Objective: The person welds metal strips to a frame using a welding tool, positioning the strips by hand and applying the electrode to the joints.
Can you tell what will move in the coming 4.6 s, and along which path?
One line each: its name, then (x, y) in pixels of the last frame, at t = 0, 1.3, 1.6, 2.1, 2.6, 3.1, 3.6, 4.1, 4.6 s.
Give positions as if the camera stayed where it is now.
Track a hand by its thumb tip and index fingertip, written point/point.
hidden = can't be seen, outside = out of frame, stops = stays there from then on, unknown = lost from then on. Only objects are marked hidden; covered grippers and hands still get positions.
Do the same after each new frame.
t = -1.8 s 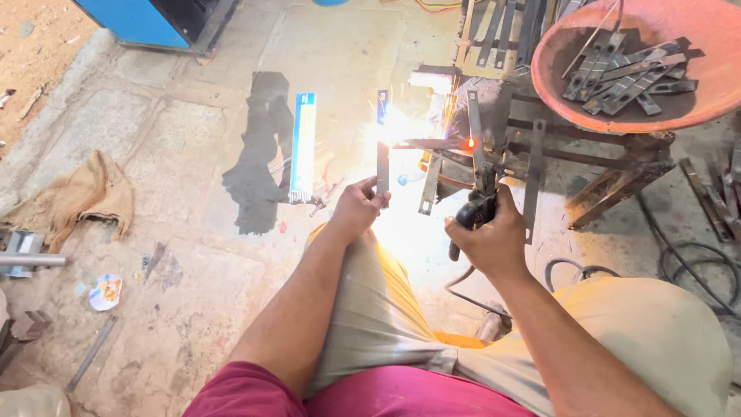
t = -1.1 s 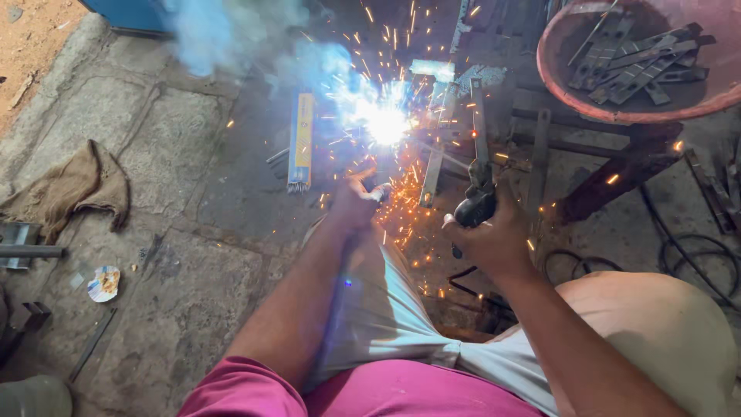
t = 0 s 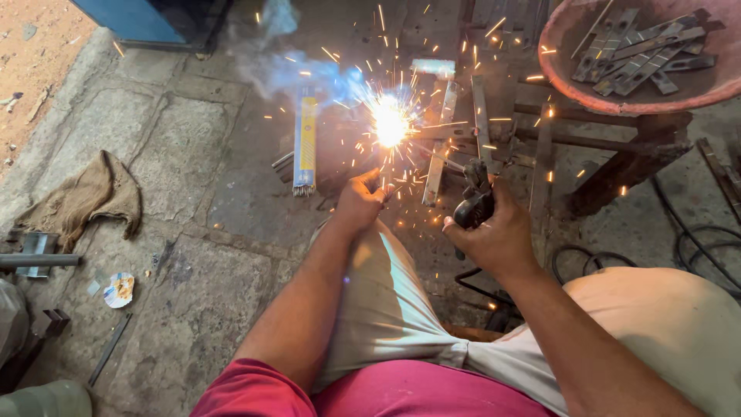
black welding electrode holder: (475, 203) outside outside outside outside outside hidden hidden hidden
H-shaped welded metal bracket: (434, 134) (518, 108) (607, 189) (647, 259) outside outside outside outside hidden
left hand: (390, 187)/(383, 171) (489, 184)/(496, 184) (603, 236)/(603, 238) (701, 288)/(694, 293) outside (675, 363)/(693, 322) (547, 198)/(546, 141) (524, 31)/(494, 13) (505, 56)/(479, 12)
right hand: (448, 220)/(475, 188) outside outside outside outside outside (625, 179)/(624, 172) (598, 185)/(600, 177) (598, 214)/(590, 205)

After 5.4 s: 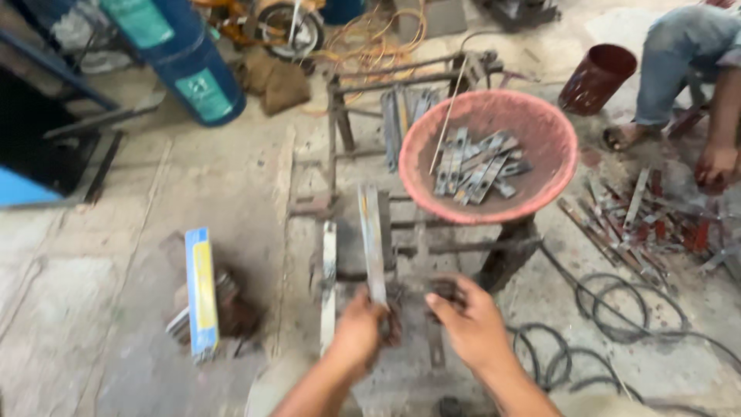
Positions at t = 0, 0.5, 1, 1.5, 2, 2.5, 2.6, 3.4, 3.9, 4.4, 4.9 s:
long rust-streaked slotted metal strip: (372, 243) (385, 315) (351, 286) (331, 270) (331, 274) (327, 288) (328, 288) (323, 292) (329, 290) stops
long grey slotted metal strip: (377, 248) (394, 343) (407, 332) (411, 320) (410, 322) (422, 307) (423, 308) (439, 296) (433, 287) stops
left hand: (384, 313)/(387, 305) (392, 366)/(398, 366) (359, 340)/(338, 316) (339, 313)/(319, 290) (338, 312)/(316, 289) (341, 378)/(309, 367) (340, 373)/(309, 365) (332, 370)/(310, 368) outside (407, 416)/(390, 403) (408, 413)/(391, 400)
right hand: (432, 299)/(433, 284) (390, 353)/(399, 316) (403, 332)/(402, 337) (408, 335)/(411, 307) (406, 336)/(413, 312) (418, 316)/(421, 305) (420, 316)/(421, 305) (435, 308)/(446, 292) (429, 305)/(443, 288) (424, 308)/(438, 287) (424, 310)/(439, 289)

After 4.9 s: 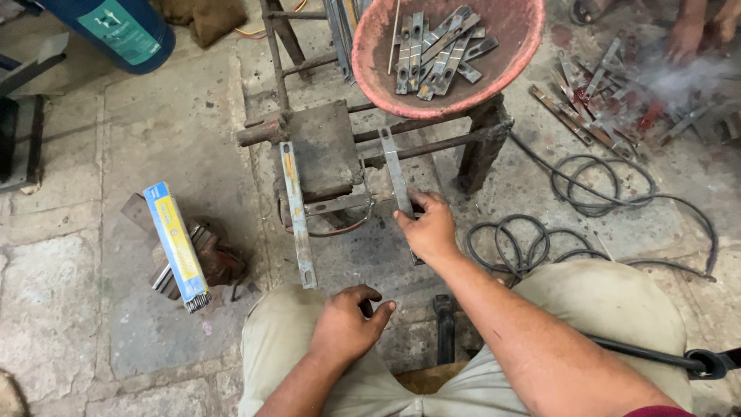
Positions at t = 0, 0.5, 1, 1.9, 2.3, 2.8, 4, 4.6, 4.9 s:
short chalk-marked slotted metal strip: hidden hidden hidden hidden (455, 44) (487, 132) (369, 193) stops
left hand: (392, 307)/(376, 300) (394, 307)/(379, 299) (396, 307)/(381, 298) (446, 78)/(422, 71) (438, 77)/(430, 74) (498, 163)/(497, 164) (358, 206)/(360, 185) stops
right hand: (397, 213)/(409, 191) (398, 216)/(411, 192) (392, 206)/(416, 177) (506, 149)/(521, 119) (533, 144)/(539, 121) (559, 112)/(532, 111) (438, 133)/(441, 120) (434, 133)/(432, 126) (430, 141)/(430, 128)

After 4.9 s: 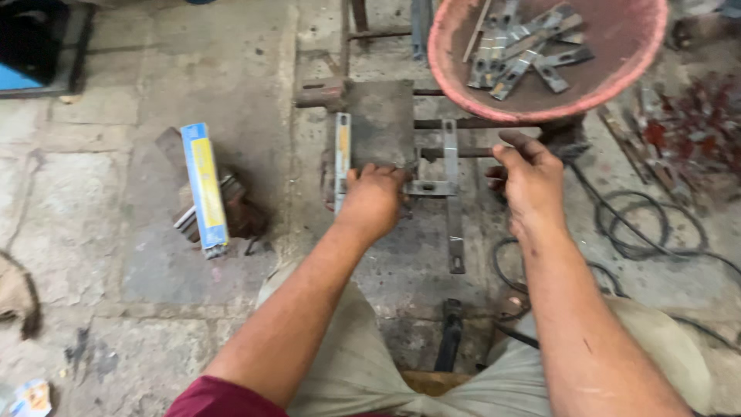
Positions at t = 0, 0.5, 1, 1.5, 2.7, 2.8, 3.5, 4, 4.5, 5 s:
black welding electrode holder: outside outside outside outside outside outside (695, 344) (559, 323) (561, 326) (567, 326)
long rust-streaked slotted metal strip: (342, 174) (338, 191) (345, 189) (344, 187) (340, 180) stops
short chalk-marked slotted metal strip: (415, 188) (393, 191) (392, 189) (393, 187) (400, 185) (397, 181) stops
left hand: (402, 198)/(408, 179) (347, 192)/(382, 139) (344, 188)/(383, 138) (349, 190)/(382, 138) (408, 228)/(407, 188) (408, 223)/(406, 186) (399, 222)/(401, 192) (403, 226)/(400, 193) (408, 223)/(401, 197) (412, 229)/(400, 196)
right hand: (498, 149)/(500, 134) (433, 210)/(425, 148) (434, 205)/(424, 153) (435, 204)/(425, 150) (719, 366)/(729, 372) outside (635, 303)/(670, 292) (506, 306)/(559, 286) (508, 309)/(547, 290) (513, 306)/(550, 290)

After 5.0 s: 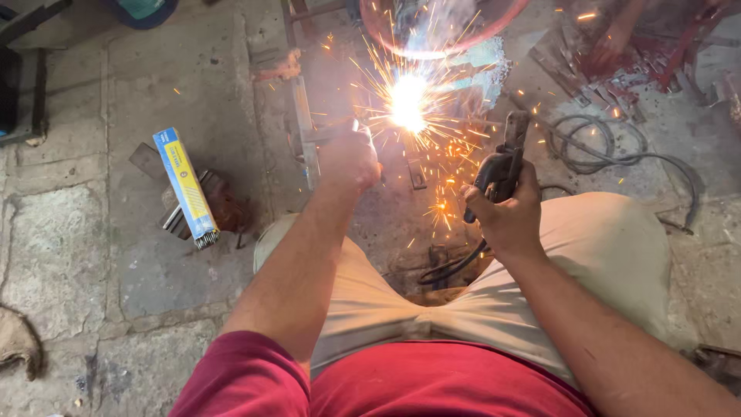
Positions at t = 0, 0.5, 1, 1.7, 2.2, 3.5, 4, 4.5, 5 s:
black welding electrode holder: (500, 173) (503, 174) (496, 179) (502, 174) (331, 207) (267, 198) (260, 198) (257, 197) (263, 192)
short chalk-marked slotted metal strip: (354, 129) (357, 128) (355, 125) (351, 125) (330, 123) (287, 119) (282, 118) stops
left hand: (379, 165)/(363, 140) (379, 165)/(363, 132) (380, 164)/(365, 139) (373, 160)/(356, 129) (378, 159)/(357, 121) (372, 163)/(350, 121) stops
right hand: (466, 187)/(492, 167) (466, 184)/(492, 168) (463, 195)/(489, 182) (467, 191)/(490, 173) (348, 229)/(345, 168) (283, 219)/(266, 180) (278, 218)/(260, 183) (277, 217)/(258, 180) (276, 209)/(266, 174)

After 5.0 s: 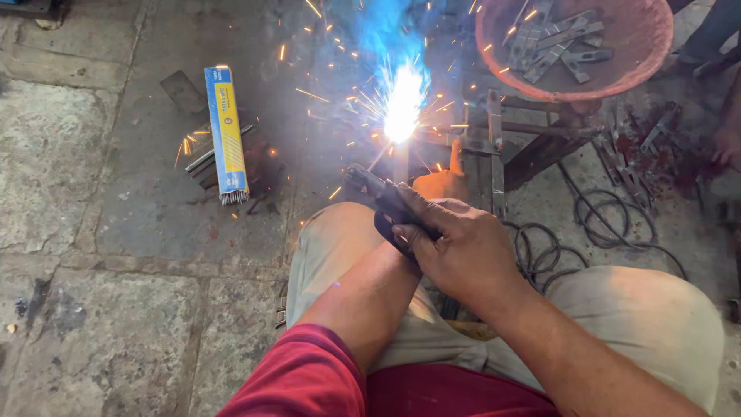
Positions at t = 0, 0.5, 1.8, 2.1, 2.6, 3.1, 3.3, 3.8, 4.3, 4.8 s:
black welding electrode holder: (394, 208) (470, 188) (603, 208) (563, 199) (533, 205) stops
long rust-streaked slotted metal strip: (401, 144) (401, 144) (430, 112) (409, 89) (423, 92) (419, 87) (428, 101) stops
long grey slotted metal strip: (496, 151) (496, 151) (466, 154) (468, 150) (462, 164) (468, 168) stops
short chalk-marked slotted metal strip: (448, 140) (451, 147) (481, 166) (464, 158) (470, 168) (472, 167) stops
left hand: (453, 197)/(449, 146) (452, 193)/(449, 142) (439, 123)/(443, 132) (400, 126)/(412, 131) (423, 129)/(432, 133) (420, 122)/(429, 130) stops
right hand: (396, 230)/(398, 190) (455, 204)/(467, 170) (577, 205)/(603, 189) (528, 217)/(586, 175) (500, 227)/(554, 178) (501, 232)/(552, 179) (498, 232)/(554, 180) (500, 231)/(556, 183) (501, 232)/(551, 183) (500, 231)/(545, 184)

